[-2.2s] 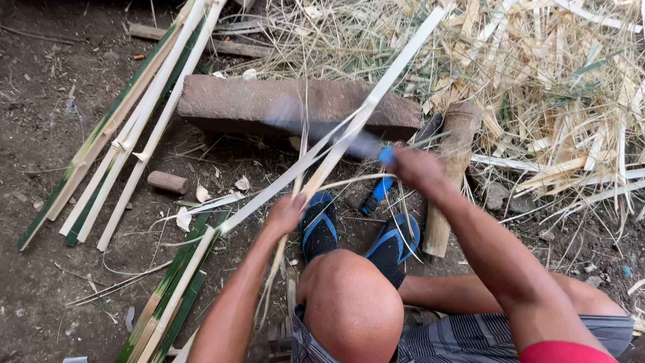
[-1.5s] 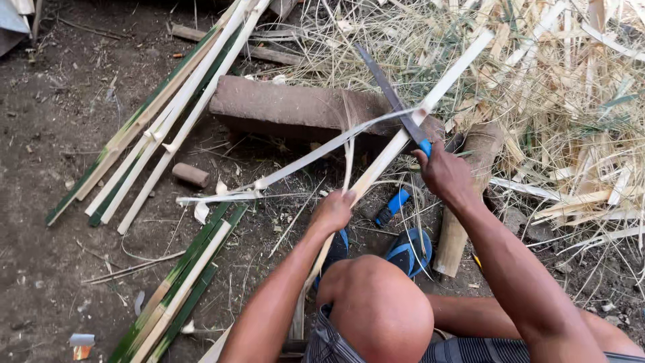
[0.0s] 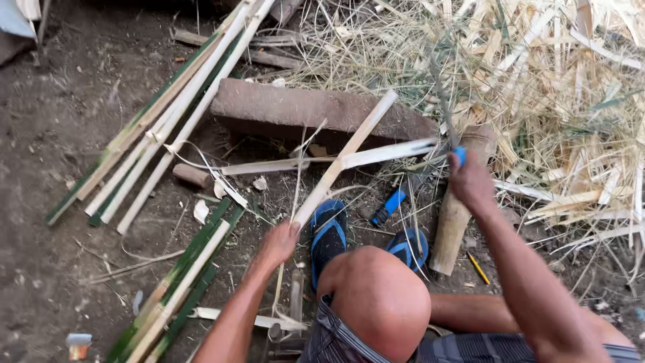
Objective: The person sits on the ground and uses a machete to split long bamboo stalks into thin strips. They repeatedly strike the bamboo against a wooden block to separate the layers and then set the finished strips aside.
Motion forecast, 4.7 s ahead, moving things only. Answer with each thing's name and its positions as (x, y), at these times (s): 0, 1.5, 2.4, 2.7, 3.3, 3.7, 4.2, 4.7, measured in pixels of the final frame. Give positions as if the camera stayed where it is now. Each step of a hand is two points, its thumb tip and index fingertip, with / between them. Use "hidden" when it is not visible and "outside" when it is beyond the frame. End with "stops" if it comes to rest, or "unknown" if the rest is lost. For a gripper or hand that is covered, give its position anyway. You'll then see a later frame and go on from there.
machete with blue handle: (448, 121) (394, 144) (488, 145) (513, 122) (430, 173) (450, 193) (433, 178) (401, 158)
long bamboo strip with green back: (307, 209) (278, 246) (357, 185) (357, 185) (357, 185) (357, 185) (357, 185) (308, 202)
thin pale bamboo offcut: (322, 161) (334, 206) (402, 70) (409, 125) (403, 149) outside outside hidden
left hand: (296, 223)/(295, 233) (302, 245)/(298, 224) (420, 67)/(416, 25) (401, 139)/(402, 145) (397, 153)/(392, 151) outside (427, 137)/(426, 123) (300, 208)/(297, 221)
right hand: (453, 154)/(465, 164) (404, 209)/(397, 215) (462, 211)/(449, 212) (479, 213)/(465, 206) (444, 212)/(437, 233) (457, 216)/(446, 232) (440, 222)/(432, 238) (411, 204)/(422, 200)

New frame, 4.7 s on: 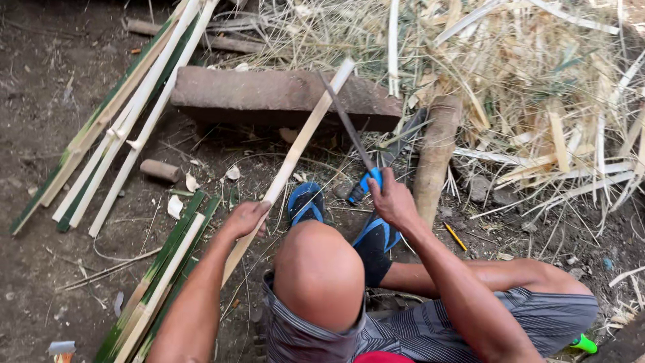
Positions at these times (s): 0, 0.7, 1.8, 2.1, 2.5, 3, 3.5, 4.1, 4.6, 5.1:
machete with blue handle: (355, 138) (326, 130) (313, 154) (384, 103) (312, 177) (312, 173) (293, 200) (381, 105) (295, 195) (285, 200)
long bamboo strip with green back: (272, 194) (287, 188) (288, 189) (282, 195) (279, 205) (280, 205) (275, 192) (271, 206) (266, 198) (260, 198)
left hand: (268, 201)/(268, 215) (294, 195)/(292, 198) (286, 202)/(283, 201) (280, 214)/(279, 209) (282, 213)/(278, 210) (277, 218)/(273, 213) (273, 212)/(268, 199) (272, 215)/(269, 211) (269, 207)/(269, 213) (266, 206)/(267, 207)
right hand: (369, 181)/(381, 176) (347, 174)/(366, 174) (342, 191)/(361, 186) (401, 140)/(413, 139) (361, 195)/(372, 184) (364, 188)/(368, 180) (334, 209)/(350, 198) (392, 130)/(411, 136) (341, 202)/(355, 190) (331, 208)/(344, 197)

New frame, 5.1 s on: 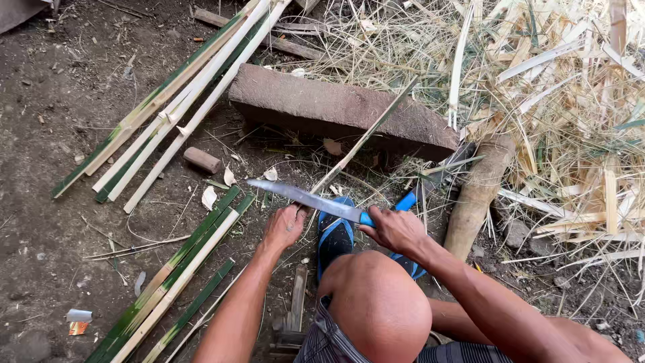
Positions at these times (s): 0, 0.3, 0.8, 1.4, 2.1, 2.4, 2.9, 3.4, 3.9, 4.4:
machete with blue handle: (324, 205) (471, 94) (367, 159) (427, 174) stops
long bamboo strip with green back: (304, 200) (298, 206) (296, 253) (270, 222) (307, 250) (356, 255) (503, 192) outside outside (636, 192)
left hand: (304, 207)/(303, 207) (303, 203)/(296, 194) (296, 262)/(301, 270) (278, 204)/(295, 198) (296, 281)/(306, 255) (399, 253)/(400, 229) (644, 239)/(624, 209) outside outside (569, 286)/(566, 287)
right hand: (370, 221)/(384, 213) (466, 131)/(480, 149) (383, 213)/(401, 208) (376, 186)/(384, 163) (367, 170)/(368, 141) (418, 197)/(412, 170) (551, 155)/(568, 142) outside outside (631, 205)/outside

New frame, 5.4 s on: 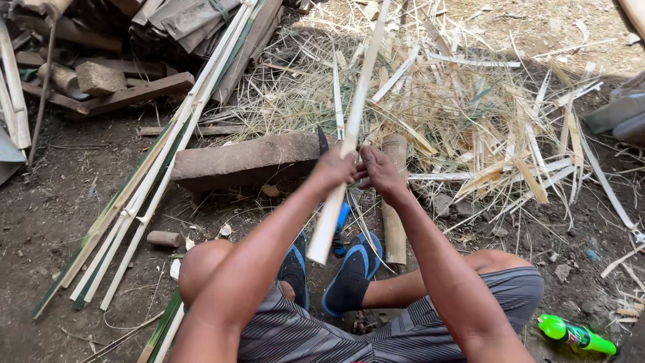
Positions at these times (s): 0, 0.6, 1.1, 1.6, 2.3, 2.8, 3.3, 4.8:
machete with blue handle: (326, 161) (330, 183) (293, 161) (256, 229) (317, 160) (320, 167) (259, 243) (294, 159)
long bamboo strip with green back: (363, 86) (283, 124) (263, 189) (256, 210) (254, 227) (249, 229) (257, 225) (259, 194)
left hand: (353, 156)/(351, 159) (254, 209)/(256, 210) (253, 226)/(256, 231) (239, 251)/(242, 253) (234, 265)/(234, 254) (231, 267)/(230, 257) (246, 251)/(244, 252) (261, 195)/(264, 194)
right hand: (363, 151)/(355, 156) (328, 225)/(339, 220) (312, 200)/(322, 193) (307, 218)/(315, 211) (322, 177)/(334, 178) (323, 179)/(343, 177) (306, 239)/(316, 226) (308, 190)/(327, 185)

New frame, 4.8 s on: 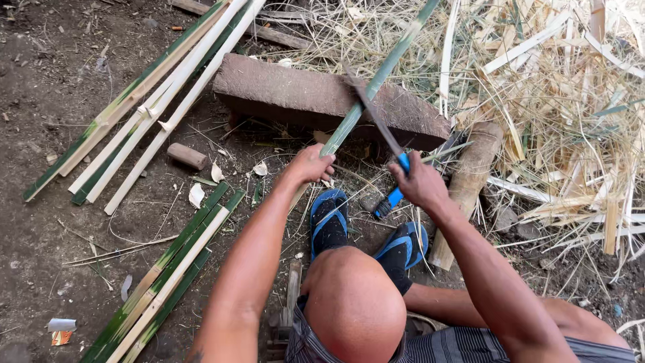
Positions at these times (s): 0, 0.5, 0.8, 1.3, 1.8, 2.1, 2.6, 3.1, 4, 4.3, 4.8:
machete with blue handle: (381, 126) (404, 116) (386, 135) (361, 162) (401, 135) (327, 194) (430, 126) (460, 108) (380, 141) (380, 134) (425, 115)
long bamboo strip with green back: (328, 151) (313, 186) (334, 149) (308, 195) (303, 197) (311, 191) (308, 192) (316, 190) (326, 171) (341, 151) (322, 184)
left hand: (332, 154)/(331, 152) (302, 212)/(292, 194) (335, 161)/(337, 158) (296, 216)/(294, 211) (277, 237)/(272, 232) (297, 221)/(294, 222) (277, 235)/(273, 231) (279, 232)/(278, 223) (294, 219)/(286, 194) (343, 158)/(335, 150) (287, 231)/(286, 229)
right hand: (389, 169)/(407, 169) (419, 148)/(435, 154) (390, 168)/(404, 171) (390, 187)/(403, 184) (413, 169)/(432, 182) (375, 217)/(389, 210) (426, 157)/(442, 167) (445, 148)/(454, 157) (401, 176)/(414, 178) (392, 176)/(403, 181) (429, 149)/(445, 154)

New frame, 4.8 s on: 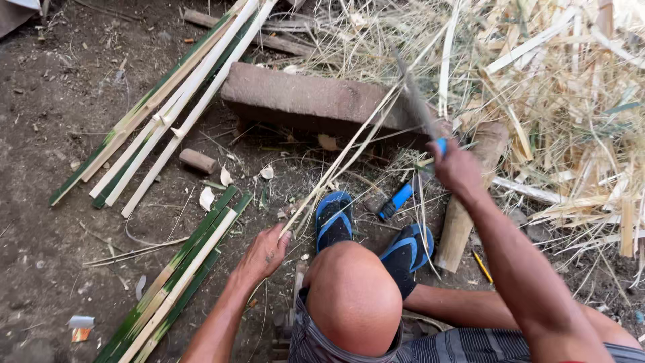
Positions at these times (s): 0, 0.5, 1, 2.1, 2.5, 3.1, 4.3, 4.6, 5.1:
machete with blue handle: (423, 113) (373, 139) (395, 116) (391, 133) (434, 102) (355, 151) (334, 176) (325, 183) (334, 174)
long bamboo strip with green back: (322, 184) (326, 176) (317, 173) (321, 179) (320, 177) (322, 176) (324, 169) (318, 176) (321, 170)
left hand: (288, 230)/(288, 228) (300, 230)/(300, 236) (278, 227)/(271, 218) (282, 234)/(277, 225) (280, 236)/(277, 229) (297, 225)/(298, 230) (319, 191)/(317, 185) (297, 215)/(299, 212) (285, 229)/(288, 221)
right hand: (428, 146)/(445, 151) (391, 170)/(405, 172) (413, 152)/(430, 154) (406, 166)/(421, 168) (437, 142)/(453, 151) (382, 183)/(397, 184) (378, 188)/(394, 183) (374, 196)/(392, 191) (379, 199)/(390, 189)

